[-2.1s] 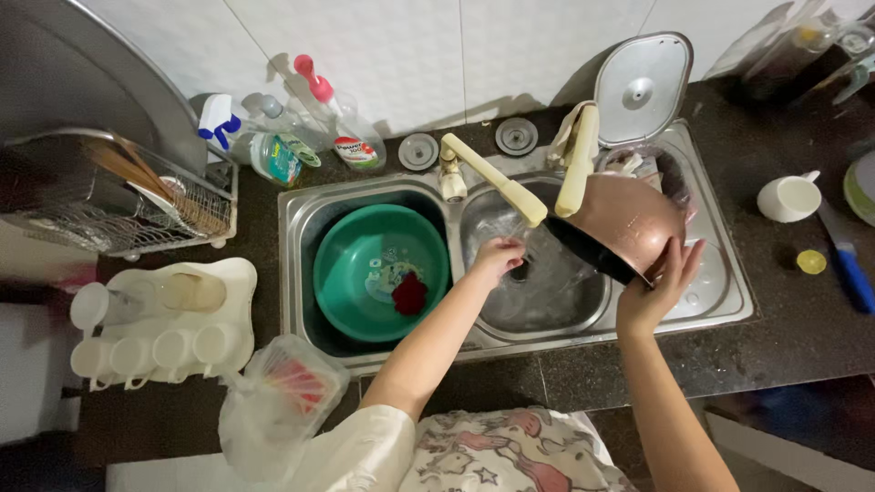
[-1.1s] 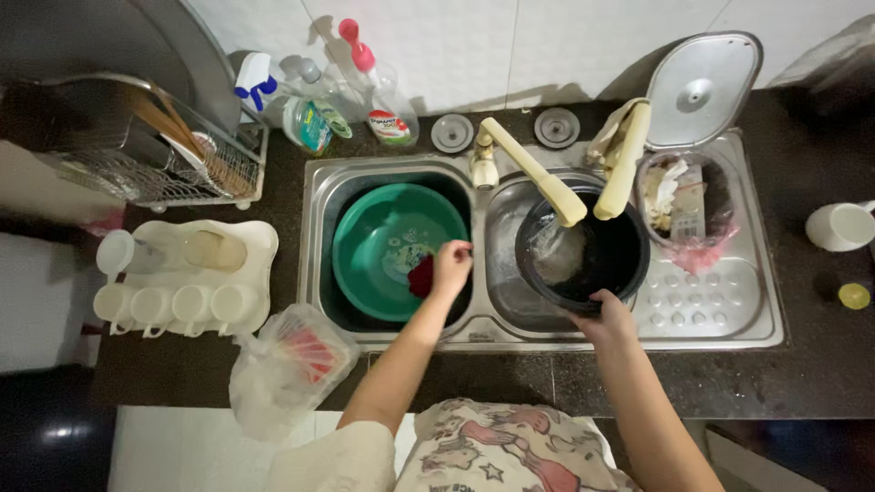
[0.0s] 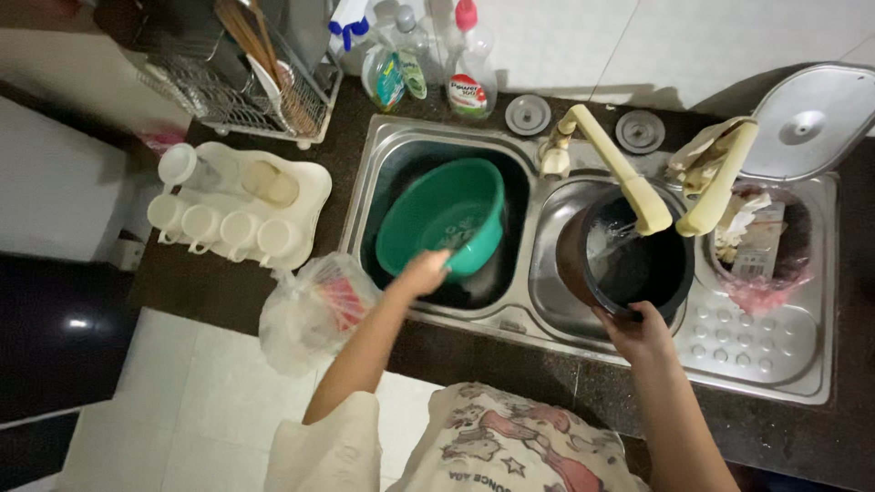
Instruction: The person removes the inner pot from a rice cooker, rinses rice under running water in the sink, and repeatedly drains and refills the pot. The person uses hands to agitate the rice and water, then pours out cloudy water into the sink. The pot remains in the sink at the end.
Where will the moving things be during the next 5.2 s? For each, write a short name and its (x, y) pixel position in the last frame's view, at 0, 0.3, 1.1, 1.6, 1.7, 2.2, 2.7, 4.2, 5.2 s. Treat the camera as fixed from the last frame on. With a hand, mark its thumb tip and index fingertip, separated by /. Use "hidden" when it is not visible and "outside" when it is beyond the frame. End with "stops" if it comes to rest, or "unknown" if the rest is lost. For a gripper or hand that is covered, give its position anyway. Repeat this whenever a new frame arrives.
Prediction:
black and copper rice cooker inner pot: (629, 257) (627, 260) (605, 263) (614, 263) (612, 265) (605, 264) (606, 269) (626, 282) (628, 291)
green plastic basin: (442, 221) (421, 175) (441, 231) stops
left hand: (449, 270)/(447, 260) (401, 231)/(402, 213) (443, 296)/(447, 267) (465, 295)/(441, 298) (468, 308)/(446, 312) (506, 316)/(491, 313) (502, 314)/(491, 305) (529, 187)/(521, 183) (523, 171)/(560, 176)
right hand: (631, 304)/(619, 298) (630, 306)/(618, 297) (613, 310)/(605, 310) (618, 313)/(606, 309) (617, 313)/(608, 309) (621, 317)/(631, 310) (624, 321)/(635, 310) (637, 335)/(647, 328) (640, 343)/(651, 334)

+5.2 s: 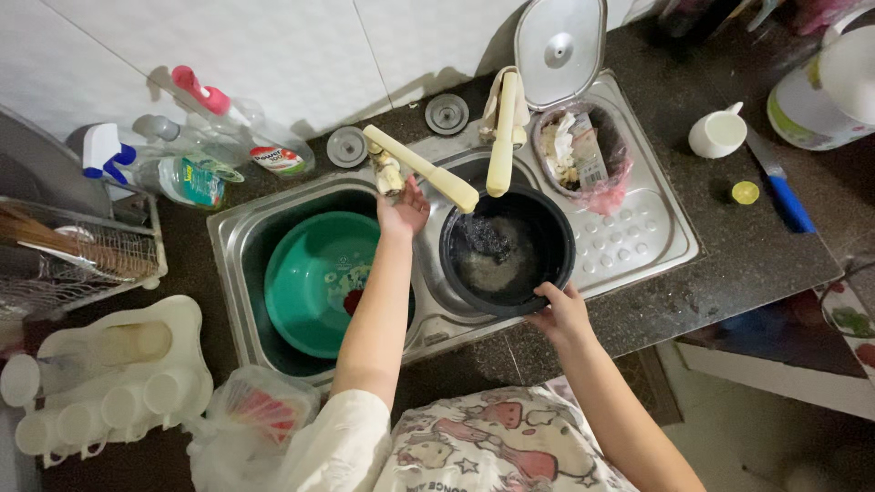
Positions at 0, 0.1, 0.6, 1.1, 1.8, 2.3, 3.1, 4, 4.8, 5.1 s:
black and copper rice cooker inner pot: (507, 250) (511, 248) (574, 243) (642, 235) (673, 224) (670, 222) (670, 223) (663, 222) stops
steel wool scrubber: (485, 238) (485, 238) (485, 238) (485, 238) (644, 209) (622, 219) (638, 198) (615, 228) (599, 237) (620, 207)
cream faucet knob: (390, 179) (389, 179) (390, 179) (399, 185) (411, 176) stops
left hand: (375, 193)/(408, 181) (373, 193)/(406, 182) (400, 179)/(375, 185) (407, 198)/(387, 188) (623, 190)/(632, 161) (613, 191)/(631, 163) (616, 192)/(631, 161) (620, 184)/(630, 161) (614, 180)/(622, 167) (618, 177)/(626, 163)
right hand: (540, 288)/(544, 275) (542, 289)/(548, 276) (597, 291)/(605, 278) (661, 285)/(669, 277) (633, 232)/(620, 209) (616, 242)/(607, 231) (627, 224)/(622, 218) (610, 249)/(601, 246) (594, 246)/(591, 235) (606, 214)/(609, 200)

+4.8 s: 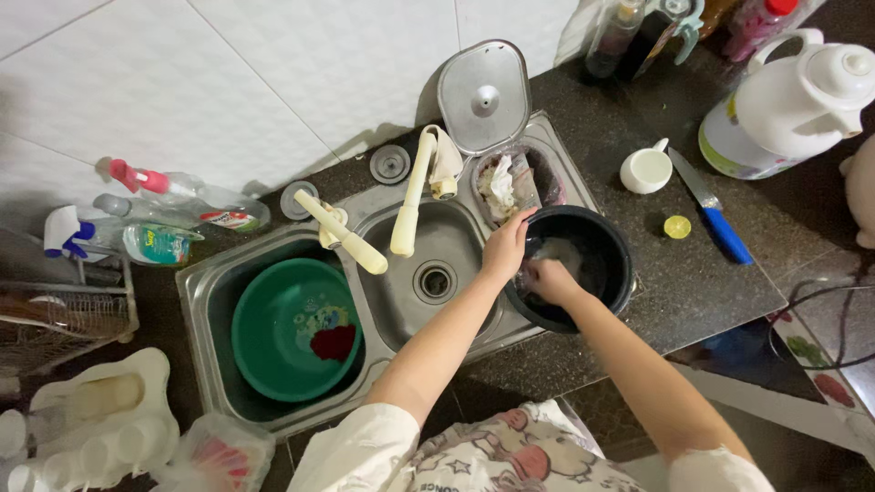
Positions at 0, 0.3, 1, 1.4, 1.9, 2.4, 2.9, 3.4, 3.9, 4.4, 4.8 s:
steel wool scrubber: (529, 273) (539, 247) (528, 270) (544, 240) (543, 248) (543, 255) (570, 246) (539, 265) (582, 237) (563, 240) (547, 243)
right hand: (526, 282)/(525, 270) (528, 253)/(532, 239) (521, 282)/(521, 269) (537, 259)/(536, 254) (575, 295)/(573, 293) (533, 275)/(531, 271) (568, 261)/(564, 257) (540, 284)/(537, 281) (572, 254)/(575, 254) (554, 299)/(551, 297) (542, 267)/(543, 262)

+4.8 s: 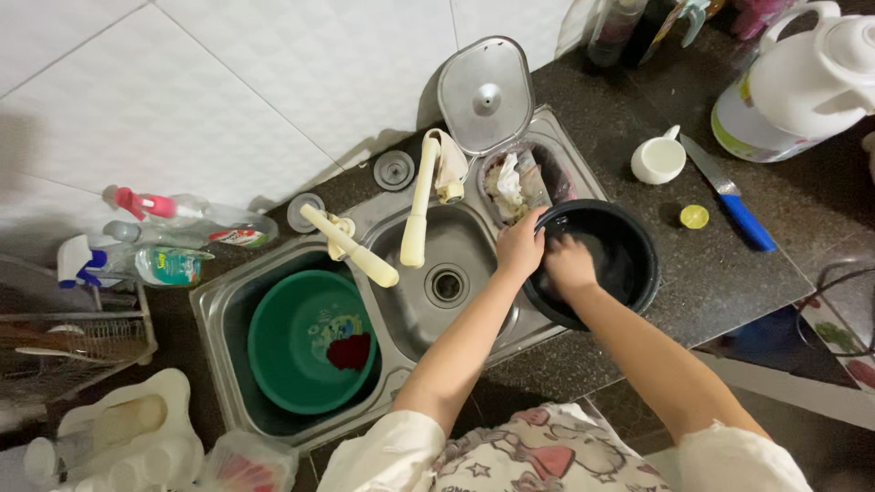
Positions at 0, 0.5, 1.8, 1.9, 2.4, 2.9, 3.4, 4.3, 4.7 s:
steel wool scrubber: (559, 241) (562, 286) hidden hidden (610, 250) (562, 292) (560, 253) (568, 282) (572, 273)
left hand: (544, 229)/(545, 207) (552, 220)/(550, 203) (550, 227)/(550, 207) (551, 228)/(550, 206) (552, 225)/(555, 206) (560, 223)/(562, 207) stops
right hand: (555, 266)/(556, 260) (574, 301)/(562, 294) (592, 305)/(599, 299) (614, 289)/(614, 285) (610, 279)/(609, 276) (558, 318)/(550, 304) (552, 274)/(547, 260) (571, 302)/(574, 298) (570, 292)/(568, 290)

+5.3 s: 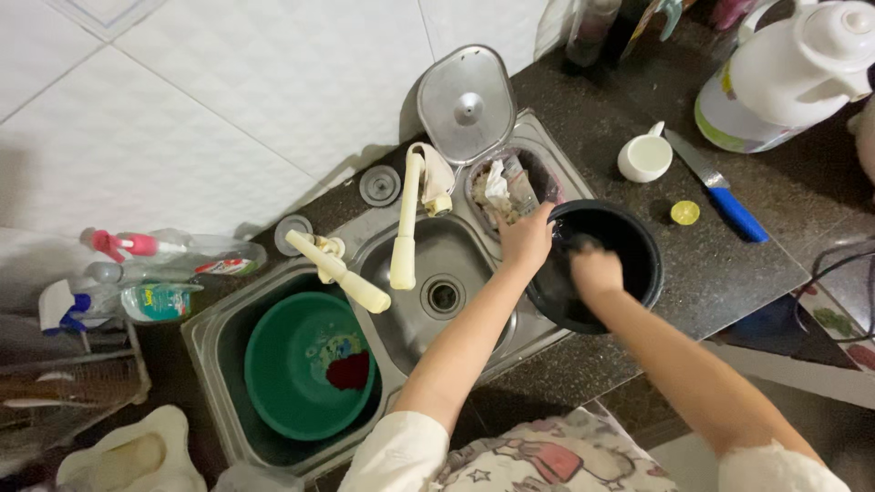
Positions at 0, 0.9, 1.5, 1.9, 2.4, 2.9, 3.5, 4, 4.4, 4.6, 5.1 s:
steel wool scrubber: (585, 247) hidden hidden hidden (570, 278) (545, 312) (410, 343) (362, 361) (339, 367) (340, 367) (363, 357)
left hand: (554, 223)/(553, 205) (553, 220)/(551, 206) (552, 221)/(548, 210) (550, 222)/(548, 210) (550, 214)/(544, 204) (458, 284)/(464, 278) (330, 378)/(334, 368) (293, 418)/(294, 409) (255, 411)/(255, 402) (256, 409)/(257, 399) (282, 386)/(286, 377)
right hand: (575, 263)/(575, 263) (596, 266)/(594, 268) (547, 269)/(547, 269) (590, 253)/(590, 252) (574, 281)/(573, 272) (562, 304)/(545, 294) (405, 354)/(413, 334) (362, 359)/(367, 354) (340, 361)/(346, 357) (341, 363)/(346, 359) (368, 351)/(372, 350)

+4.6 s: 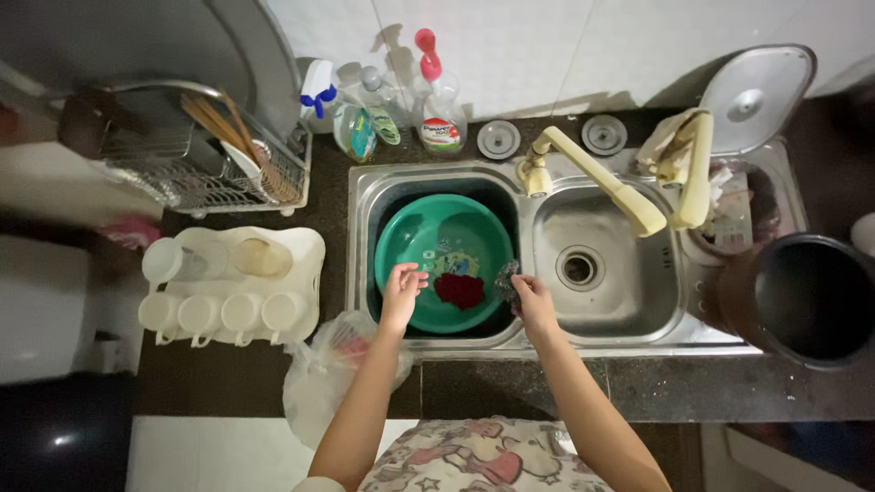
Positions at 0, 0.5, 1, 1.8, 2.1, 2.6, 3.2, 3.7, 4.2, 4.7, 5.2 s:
steel wool scrubber: (507, 282) (535, 285) (605, 311) (621, 318) (620, 316) (623, 321) (634, 293) (590, 294) (589, 317) (572, 231) (554, 139)
left hand: (415, 275)/(415, 268) (446, 269)/(449, 263) (537, 276)/(540, 274) (568, 290)/(571, 289) (566, 289)/(568, 289) (567, 290)/(570, 290) (553, 289)/(557, 290) (529, 292)/(533, 292) (517, 279)/(520, 278) (515, 269)/(519, 268) (536, 237)/(531, 227)
right hand: (515, 278)/(513, 279) (547, 281)/(545, 283) (628, 313)/(623, 315) (647, 324)/(639, 323) (646, 323)/(639, 322) (650, 327)/(641, 327) (658, 308)/(658, 300) (606, 322)/(609, 311) (603, 321)/(604, 316) (601, 263)/(593, 256) (630, 330)/(619, 323)

